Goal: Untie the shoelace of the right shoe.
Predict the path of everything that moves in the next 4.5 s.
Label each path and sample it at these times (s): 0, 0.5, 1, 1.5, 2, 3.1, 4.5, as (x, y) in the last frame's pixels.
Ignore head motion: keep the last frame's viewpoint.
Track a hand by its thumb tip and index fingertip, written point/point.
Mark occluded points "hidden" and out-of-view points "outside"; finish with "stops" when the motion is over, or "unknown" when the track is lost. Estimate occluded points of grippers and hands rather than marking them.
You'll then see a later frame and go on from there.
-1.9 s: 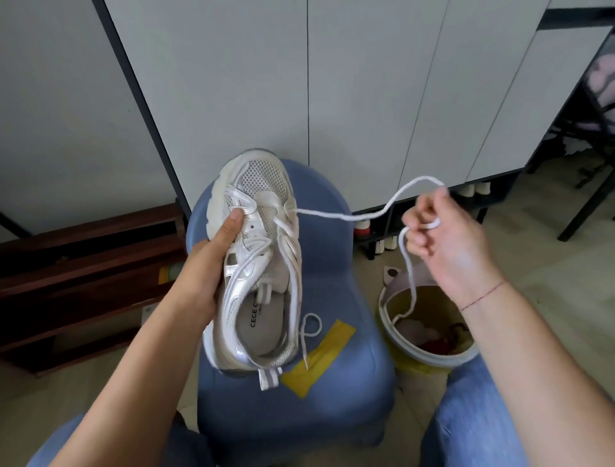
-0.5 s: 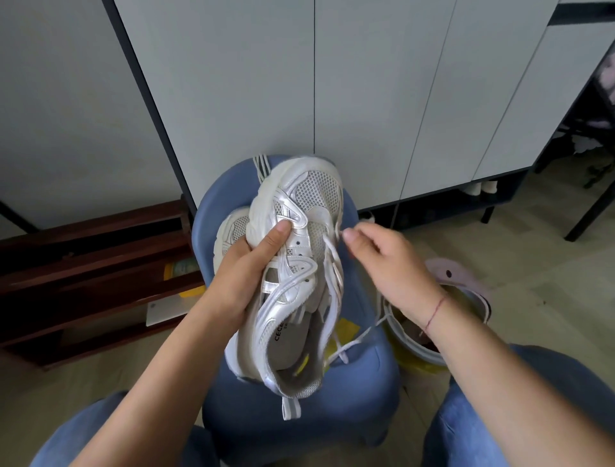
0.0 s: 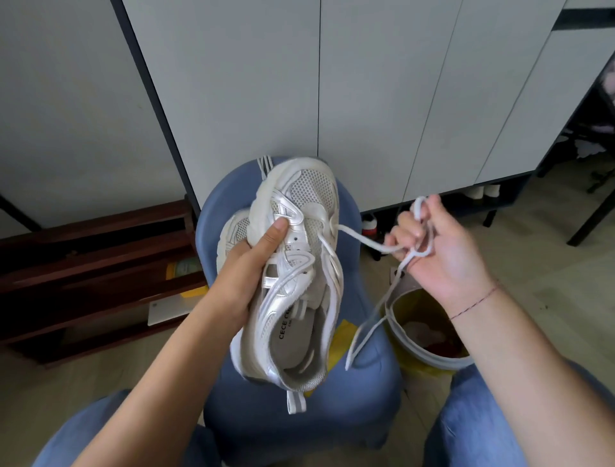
white sneaker: (294, 274) (303, 281) (301, 278) (308, 282) (309, 287) (305, 280) (334, 256)
white shoelace: (404, 255) (384, 271) (402, 251) (393, 262) (387, 278) (393, 261) (371, 301)
left hand: (284, 223)/(298, 233) (299, 231)/(305, 240) (295, 228)/(306, 238) (304, 235)/(309, 240) (317, 236)/(311, 241) (300, 235)/(310, 241) (342, 211)/(306, 226)
right hand: (428, 192)/(420, 214) (356, 227)/(362, 256) (422, 198)/(411, 220) (368, 222)/(372, 229) (351, 245)/(368, 261) (374, 217)/(383, 232) (355, 248)/(349, 246)

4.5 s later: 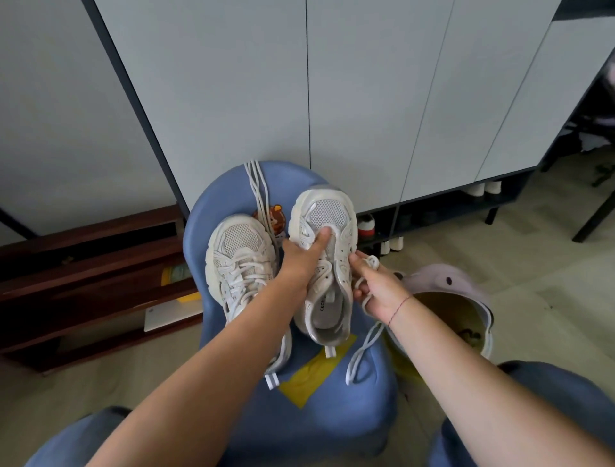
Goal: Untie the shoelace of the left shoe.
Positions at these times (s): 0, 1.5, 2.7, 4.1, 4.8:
white sneaker: (325, 263) (289, 238) stops
white sneaker: (245, 281) (245, 281) (249, 291) (236, 259) (262, 262)
white shoelace: (365, 308) (368, 334) (345, 348) (339, 362) (339, 362)
white shoelace: (246, 279) (246, 279) (246, 279) (266, 245) (305, 248)
left hand: (332, 217)/(298, 231) (205, 273)/(212, 274) (227, 255)/(243, 276) (183, 224)/(212, 233) (266, 250)/(234, 234)
right hand: (347, 254)/(342, 251) (370, 316)/(371, 320) (352, 309)/(344, 315) (272, 277)/(278, 258) (303, 265)/(315, 271)

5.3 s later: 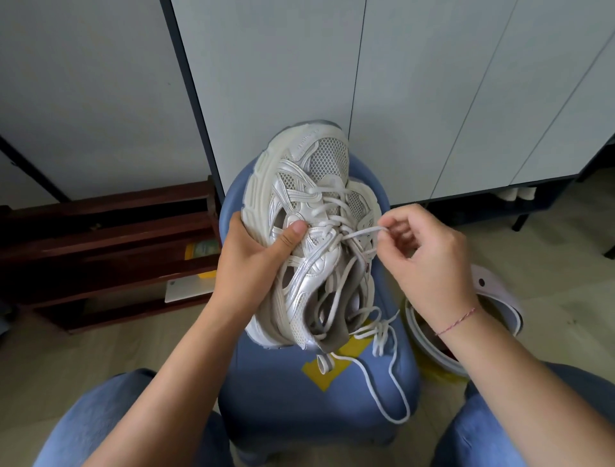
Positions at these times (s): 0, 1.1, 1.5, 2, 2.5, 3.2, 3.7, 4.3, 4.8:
white sneaker: (302, 237) (300, 239) (301, 240) (304, 242) (302, 242) (303, 242) (299, 242) (314, 257) (313, 253)
white shoelace: (346, 231) (350, 229) (355, 230) (357, 232) (349, 236) (351, 236) (338, 234) (347, 244) (350, 251)
left hand: (308, 224)/(271, 204) (302, 223)/(272, 214) (303, 221)/(275, 212) (305, 225)/(278, 216) (305, 225)/(275, 215) (305, 226)/(276, 212) (304, 223)/(270, 210) (319, 232)/(288, 222) (318, 229)/(282, 218)
right hand: (381, 230)/(379, 228) (358, 240)/(358, 262) (419, 204)/(432, 221) (389, 217)/(395, 243) (359, 238)/(365, 260) (373, 230)/(367, 245) (345, 257)/(351, 264) (345, 262)/(350, 261) (357, 241)/(355, 257)

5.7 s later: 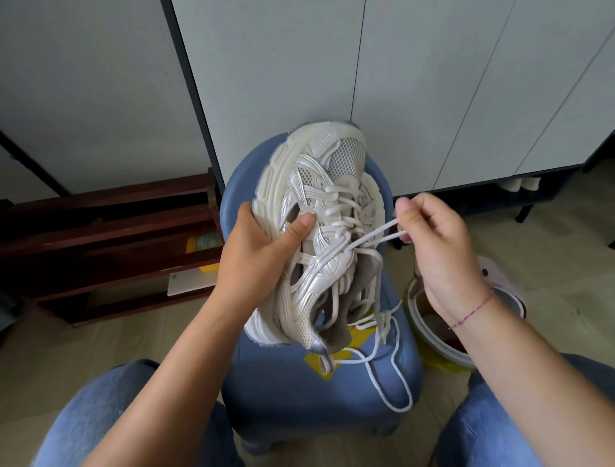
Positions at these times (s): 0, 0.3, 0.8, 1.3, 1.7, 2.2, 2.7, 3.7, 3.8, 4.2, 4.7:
white shoelace: (356, 239) (346, 242) (349, 238) (357, 237) (344, 236) (353, 234) (347, 230) (357, 230) (358, 233) (354, 226) (358, 219)
left hand: (313, 217)/(275, 208) (317, 221)/(277, 213) (310, 217)/(273, 211) (303, 214)/(267, 209) (311, 219)/(273, 208) (306, 206)/(276, 199) (303, 209)/(278, 197) (316, 215)/(282, 200) (315, 219)/(281, 203) (311, 217)/(279, 203) (307, 213)/(296, 200)
right hand: (396, 196)/(398, 224) (338, 245)/(358, 257) (391, 215)/(392, 217) (427, 182)/(429, 213) (337, 248)/(359, 254) (392, 209)/(403, 232) (364, 234)/(368, 234) (375, 225)/(375, 230) (378, 224)/(379, 224) (355, 237)/(360, 246) (389, 205)/(388, 228)

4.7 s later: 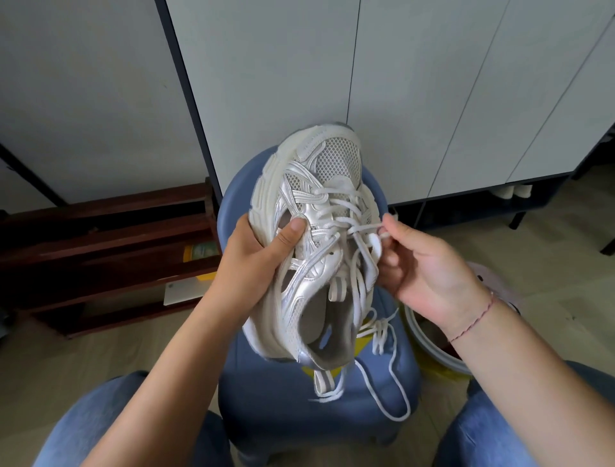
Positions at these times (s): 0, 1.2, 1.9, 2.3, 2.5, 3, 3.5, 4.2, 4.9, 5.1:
white sneaker: (310, 246) (307, 257) (305, 257) (302, 252) (304, 252) (299, 250) (303, 255) (309, 277) stops
white shoelace: (354, 229) (353, 239) (347, 238) (357, 236) (351, 237) (358, 241) (346, 240) (342, 257) (334, 260) (336, 261)
left hand: (303, 223)/(293, 210) (308, 231)/(279, 219) (307, 229)/(277, 219) (304, 225)/(276, 216) (306, 227)/(279, 217) (298, 225)/(271, 214) (307, 229)/(273, 220) (322, 246)/(286, 240) stops
right hand: (384, 215)/(382, 238) (358, 232)/(366, 270) (359, 235)/(364, 271) (441, 192)/(444, 220) (373, 224)/(370, 264) (442, 196)/(440, 222) (357, 244)/(359, 263) (344, 269)/(350, 274) (333, 274)/(338, 271) (328, 274)/(344, 279)

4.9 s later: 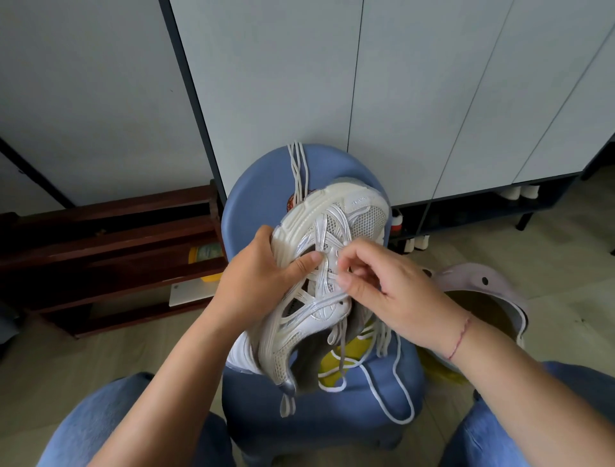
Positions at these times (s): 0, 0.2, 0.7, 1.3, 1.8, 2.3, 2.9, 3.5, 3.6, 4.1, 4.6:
white sneaker: (309, 281) (312, 281) (304, 278) (306, 278) (308, 271) (308, 272) (307, 278) (309, 277) (309, 277) (309, 269) (307, 260)
white shoelace: (336, 262) (339, 262) (336, 261) (344, 265) (355, 254) (352, 255) (340, 259) (341, 261) (339, 261) (361, 259) (351, 249)
left hand: (324, 251)/(287, 245) (326, 250)/(289, 243) (316, 244)/(276, 241) (315, 242)/(276, 239) (310, 235)/(275, 231) (312, 237)/(278, 235) (317, 243)/(279, 237) (320, 243)/(281, 235) (319, 244)/(280, 238) (313, 238)/(282, 233) (309, 228)/(275, 221)
right hand: (335, 275)/(341, 272) (330, 275)/(347, 281) (333, 262)/(341, 268) (350, 255)/(352, 256) (402, 214)/(403, 220) (368, 226)/(374, 246) (335, 262)/(355, 274) (331, 277)/(353, 272) (329, 277)/(356, 282) (379, 240)/(385, 258) (352, 254)/(352, 249)

